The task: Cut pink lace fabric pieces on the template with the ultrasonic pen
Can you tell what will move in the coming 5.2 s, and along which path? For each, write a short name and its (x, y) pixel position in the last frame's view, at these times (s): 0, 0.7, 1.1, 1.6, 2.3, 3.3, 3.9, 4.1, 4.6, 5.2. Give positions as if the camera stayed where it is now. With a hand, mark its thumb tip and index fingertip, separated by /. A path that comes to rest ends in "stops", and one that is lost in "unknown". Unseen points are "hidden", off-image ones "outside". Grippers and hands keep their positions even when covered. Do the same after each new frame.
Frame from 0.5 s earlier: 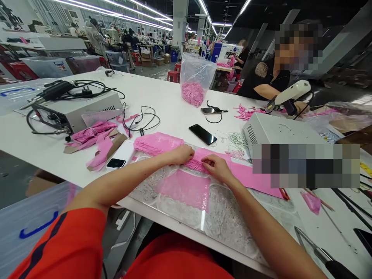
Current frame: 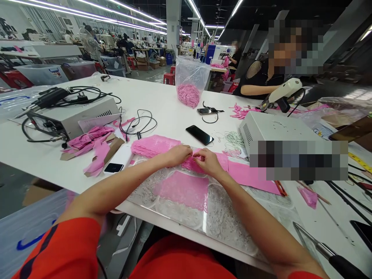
pink lace piece with scalloped edge: (203, 159) (204, 158) (208, 158) (237, 163) (272, 218) (266, 223) stops
plain pink fabric piece: (251, 176) (251, 176) (251, 176) (251, 176) (251, 176) (254, 172) (251, 208) (251, 213) (252, 214) (250, 210)
left hand: (191, 158)/(190, 157) (193, 157)/(192, 156) (196, 156)/(194, 155) (219, 158)/(216, 160) (234, 210)/(231, 211) (246, 173)/(244, 167) (231, 208)/(231, 215) (229, 211)/(228, 219) (230, 211)/(227, 219) (234, 217)/(229, 214)
right hand: (195, 158)/(193, 158) (201, 152)/(201, 155) (207, 148)/(207, 151) (241, 147)/(238, 149) (279, 221)/(275, 218) (256, 184)/(256, 179) (274, 227)/(264, 223) (276, 237)/(265, 230) (266, 239)/(258, 228) (256, 224)/(251, 226)

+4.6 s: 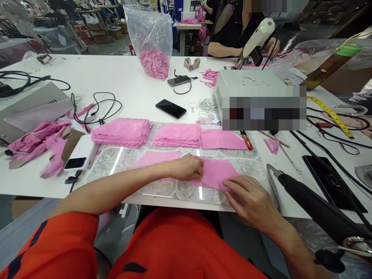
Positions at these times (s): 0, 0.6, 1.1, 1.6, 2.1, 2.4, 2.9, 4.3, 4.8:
plain pink fabric piece: (217, 174) (216, 171) (216, 171) (217, 172) (220, 170) (220, 170) (220, 170) (213, 166) (197, 167)
left hand: (198, 176)/(195, 183) (202, 180)/(198, 179) (196, 183)/(197, 181) (199, 178)/(196, 182) (198, 177)/(197, 182) (197, 176)/(197, 182) (197, 175)/(195, 182) (198, 172)/(198, 177) (196, 163)/(198, 169)
right hand: (228, 191)/(221, 184) (220, 181)/(217, 183) (224, 184)/(221, 186) (225, 185)/(219, 185) (205, 182)/(203, 184) (206, 180)/(203, 183) (207, 180)/(203, 183) (228, 176)/(222, 176) (212, 156)/(203, 153)

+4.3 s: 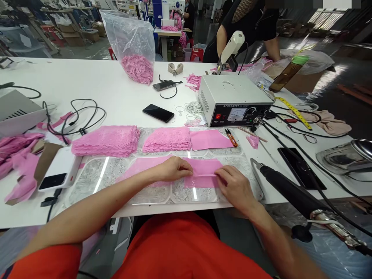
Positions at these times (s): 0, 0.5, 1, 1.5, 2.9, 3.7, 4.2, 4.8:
plain pink fabric piece: (205, 167) (193, 168) (151, 172) (155, 173) (151, 172) (150, 165) stops
left hand: (191, 174)/(192, 179) (189, 166)/(190, 172) (147, 161)/(148, 165) (137, 174)/(144, 167) (136, 183)/(144, 170) (135, 183)/(143, 168) (189, 184)/(201, 177) (206, 179)/(216, 169)
right hand: (219, 175)/(214, 175) (203, 157)/(194, 155) (156, 162)/(150, 161) (178, 160)/(177, 163) (177, 180)/(175, 182) (186, 180)/(184, 182) (245, 181)/(236, 175) (252, 186)/(241, 177)

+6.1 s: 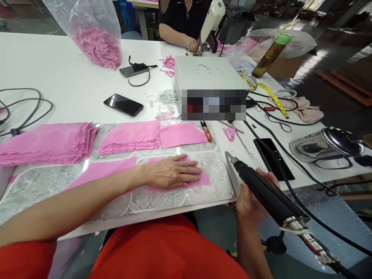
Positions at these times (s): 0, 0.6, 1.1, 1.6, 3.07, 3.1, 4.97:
black ultrasonic cutting pen: (269, 198) (320, 208) (306, 209) (300, 205) (299, 205) (299, 205) hidden
left hand: (187, 185)/(201, 181) (188, 187)/(200, 181) (188, 187)/(201, 182) (189, 186)/(201, 183) (189, 187)/(201, 183) (189, 187)/(201, 183) (137, 191)/(156, 188)
right hand: (240, 182)/(267, 173) (326, 198)/(306, 180) (294, 203)/(279, 189) (284, 199)/(270, 187) (278, 197)/(268, 188) (279, 197)/(268, 188) unknown

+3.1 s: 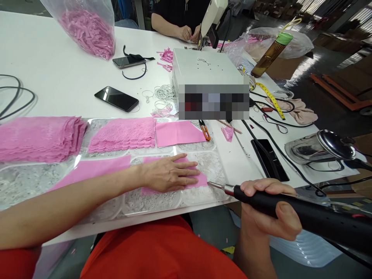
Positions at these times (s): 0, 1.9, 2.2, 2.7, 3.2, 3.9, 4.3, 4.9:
black ultrasonic cutting pen: (301, 212) hidden (210, 213) (184, 215) (182, 214) (177, 218) (167, 220) (140, 222)
left hand: (186, 188)/(198, 184) (130, 192)/(150, 190) (128, 193)/(150, 190) (129, 195)/(151, 193) (128, 196)/(148, 197) (130, 196)/(148, 197) (106, 196)/(127, 189) (100, 210)/(117, 195)

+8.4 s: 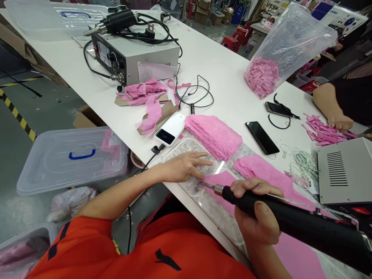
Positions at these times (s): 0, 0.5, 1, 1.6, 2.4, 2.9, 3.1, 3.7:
black ultrasonic cutting pen: (296, 222) (317, 222) (329, 206) (326, 202) (364, 223) (307, 205) (300, 202) (315, 204)
left hand: (188, 169)/(202, 180) (190, 168)/(205, 179) (220, 193)/(226, 186) (218, 193)/(224, 185) (200, 189)/(208, 186) (195, 193)/(204, 189) stops
right hand: (257, 201)/(256, 193) (279, 199)/(278, 191) (292, 185)/(295, 181) (290, 182)/(292, 179) (316, 196)/(315, 191) (271, 187)/(270, 181) (261, 184)/(259, 179) (273, 185)/(273, 179)

